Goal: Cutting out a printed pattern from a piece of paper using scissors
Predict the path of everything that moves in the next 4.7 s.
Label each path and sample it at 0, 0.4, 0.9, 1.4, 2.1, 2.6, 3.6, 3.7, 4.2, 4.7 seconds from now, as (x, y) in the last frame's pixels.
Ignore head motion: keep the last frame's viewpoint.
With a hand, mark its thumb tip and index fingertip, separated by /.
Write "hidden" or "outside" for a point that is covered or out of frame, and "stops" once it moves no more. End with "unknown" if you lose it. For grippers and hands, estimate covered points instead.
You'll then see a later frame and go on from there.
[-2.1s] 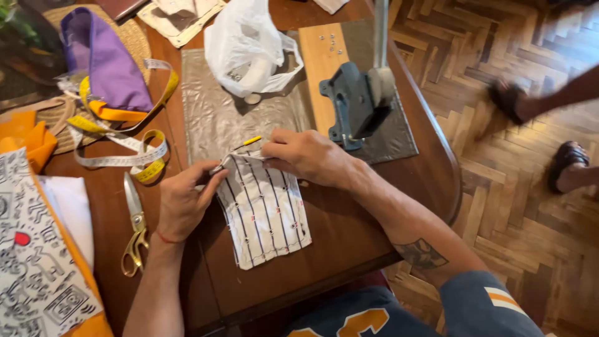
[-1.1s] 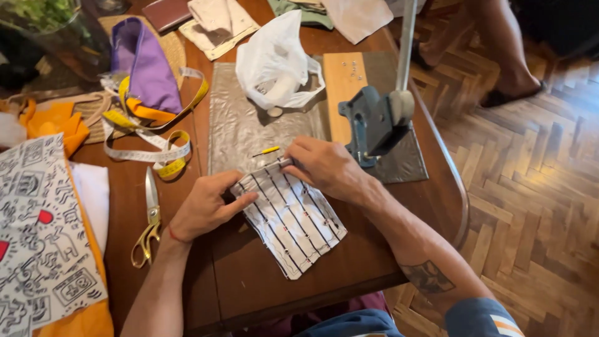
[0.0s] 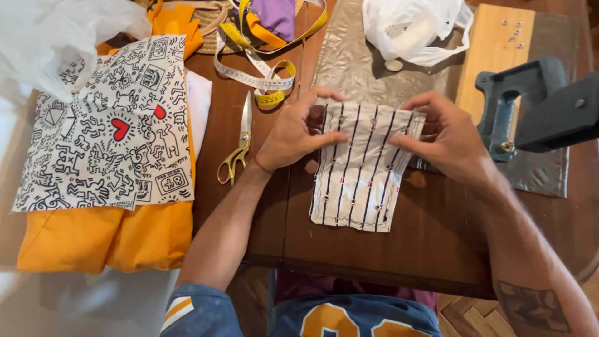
white striped fabric pouch: (362, 166) (361, 143) (374, 120) (369, 113) (329, 185) (333, 138) (318, 83) (319, 79) outside outside
yellow seam ripper: (379, 108) (379, 108) (379, 108) (379, 108) (379, 108) (379, 108) (379, 108) (379, 108) (371, 106) (377, 89)
left hand: (349, 138)/(343, 96) (330, 104)/(324, 76) (352, 133)/(345, 106) (342, 125)/(339, 87) (300, 191)/(316, 185) (333, 132)/(325, 119) (313, 92)/(305, 77) (308, 86)/(298, 78) outside outside
right hand: (395, 143)/(404, 105) (385, 144)/(393, 113) (405, 115)/(412, 99) (403, 127)/(403, 101) (364, 177)/(353, 161) (357, 156)/(363, 162) (367, 156)/(373, 122) (364, 156)/(379, 127) (367, 137)/(370, 113) (380, 118)/(376, 101)

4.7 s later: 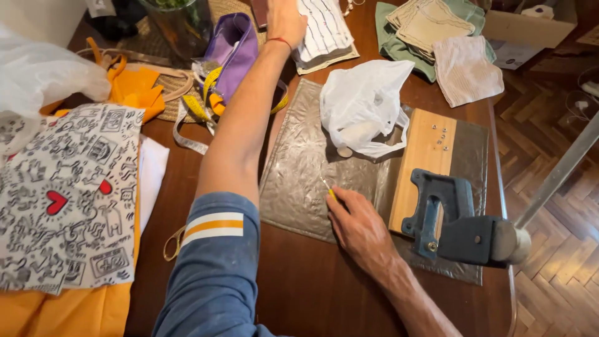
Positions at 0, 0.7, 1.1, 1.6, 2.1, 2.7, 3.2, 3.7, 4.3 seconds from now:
white striped fabric pouch: (323, 26) (285, 80) (285, 80) hidden hidden hidden hidden hidden hidden
yellow seam ripper: (329, 190) (347, 210) hidden hidden hidden hidden hidden hidden hidden
gold-handled scissors: (175, 242) (175, 242) (175, 242) (214, 240) (254, 243) outside outside outside outside
doodle-printed sheet with red heart: (47, 194) (47, 194) (47, 194) (36, 215) (128, 255) (241, 294) (245, 278) (248, 280) (232, 290)
left hand: (300, 13)/outside (180, 320)/(173, 305) (30, 323)/(15, 296) (6, 329)/outside outside outside outside outside outside
right hand: (332, 212)/(329, 196) (312, 248)/(308, 226) (163, 304)/(133, 288) (223, 282)/(229, 267) (273, 277)/(274, 252) outside outside outside outside

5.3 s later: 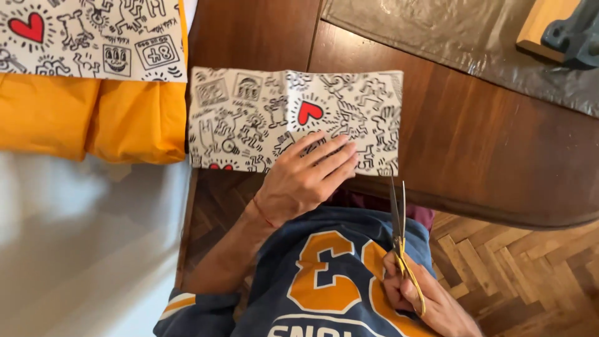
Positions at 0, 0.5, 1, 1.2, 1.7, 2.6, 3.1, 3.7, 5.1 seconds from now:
gold-handled scissors: (400, 243) (385, 220) (380, 221) (380, 241) (391, 228) (386, 227) (388, 226) (386, 233) (386, 250)
doodle-printed sheet with red heart: (295, 122) (298, 124) (298, 129) (301, 146) (309, 135) (305, 142) (305, 140) (312, 145) (321, 156)
left hand: (357, 167)/(358, 156) (363, 172)/(372, 168) (322, 190)/(352, 201) (313, 173)/(359, 175) (370, 177)/(360, 157) (366, 180)/(352, 154) (367, 191)/(365, 174) (369, 199)/(365, 180) (369, 217)/(367, 204)
right hand: (404, 285)/(387, 281) (378, 243)/(375, 249) (374, 256)/(375, 257) (383, 287)/(380, 279) (389, 270)/(386, 260) (380, 263)/(383, 259) (377, 260)/(384, 261) (380, 272)/(380, 266) (380, 286)/(381, 283)

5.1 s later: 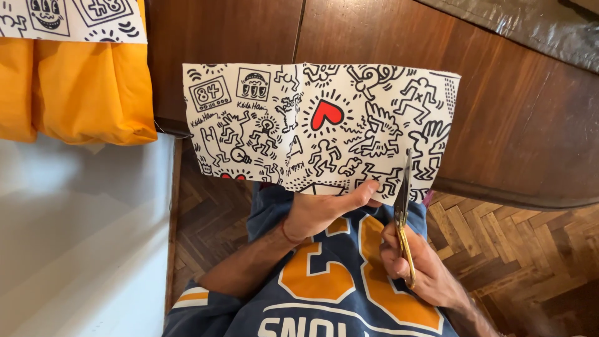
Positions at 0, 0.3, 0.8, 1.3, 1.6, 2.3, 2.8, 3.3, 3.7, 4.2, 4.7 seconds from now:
gold-handled scissors: (401, 222) (400, 220) (398, 218) (401, 214) (401, 210) (398, 201) (397, 198) (390, 200) (394, 196) stops
doodle-printed sheet with red heart: (315, 128) (313, 129) (311, 131) (311, 132) (311, 133) (313, 137) (313, 138) (309, 138) (310, 134) (303, 132) (301, 132)
left hand: (379, 191)/(375, 176) (377, 195)/(365, 176) (375, 198)/(359, 171) (373, 193)/(369, 161) (376, 195)/(364, 156) (373, 196)/(363, 156) (372, 194)/(364, 155) (364, 189)/(353, 157) (359, 179)/(349, 158) (356, 183)/(342, 165) (354, 178)/(339, 161)
right hand: (398, 264)/(398, 256) (403, 265)/(401, 254) (402, 260)/(398, 251) (403, 258)/(400, 250) (398, 254)/(401, 247) (382, 230)/(360, 203) (374, 221)/(359, 210) (374, 227)/(363, 219) (383, 230)/(400, 229) (389, 229)/(404, 228) (392, 231)/(405, 230)

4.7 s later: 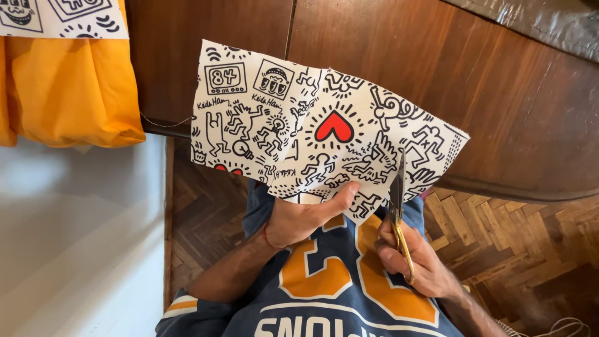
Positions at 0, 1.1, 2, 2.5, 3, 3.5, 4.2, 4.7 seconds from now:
gold-handled scissors: (395, 217) (420, 189) (409, 205) (392, 211) (379, 210) (399, 205) stops
doodle-printed sheet with red heart: (318, 136) (301, 135) (301, 134) (302, 121) (316, 106) (318, 140) (318, 146) (318, 150)
left hand: (362, 192)/(351, 172) (330, 171)/(334, 147) (351, 175)/(319, 143) (342, 172)/(318, 137) (345, 174)/(330, 131) (360, 192)/(352, 163) (360, 197)/(358, 172) (364, 198)/(355, 169)
right hand: (385, 250)/(395, 251) (419, 233)/(429, 228) (416, 257)/(417, 237) (392, 262)/(392, 244) (371, 253)/(366, 243) (379, 244)/(371, 254) (379, 251)/(367, 245) (384, 245)/(367, 254)

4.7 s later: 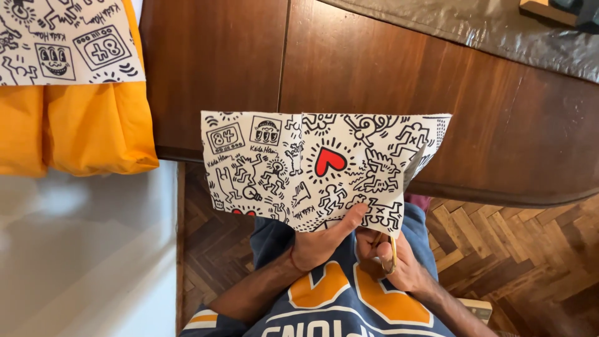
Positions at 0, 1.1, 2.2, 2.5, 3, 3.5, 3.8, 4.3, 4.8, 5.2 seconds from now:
gold-handled scissors: (398, 213) (391, 235) (394, 217) (392, 226) (395, 241) (416, 279) (415, 281) (409, 274) (399, 268) (389, 262)
doodle-printed sheet with red heart: (316, 168) (322, 173) (320, 143) (316, 132) (314, 134) (326, 165) (326, 167) (325, 170) (323, 163) (323, 161)
left hand: (364, 207)/(352, 181) (367, 211)/(358, 182) (349, 198)/(332, 163) (343, 200)/(337, 167) (320, 195)/(320, 155) (333, 223)/(335, 172) (336, 224)/(336, 176) (336, 227)/(332, 177) (335, 224)/(331, 183) (334, 225)/(333, 188)
right hand: (386, 249)/(376, 259) (382, 241)/(370, 263) (390, 261)/(388, 252) (394, 273)/(388, 262) (404, 288)/(399, 280) (430, 332)/(420, 326) (421, 329)/(428, 328) (415, 315)/(420, 316) (398, 309)/(404, 308) (393, 308)/(388, 300)

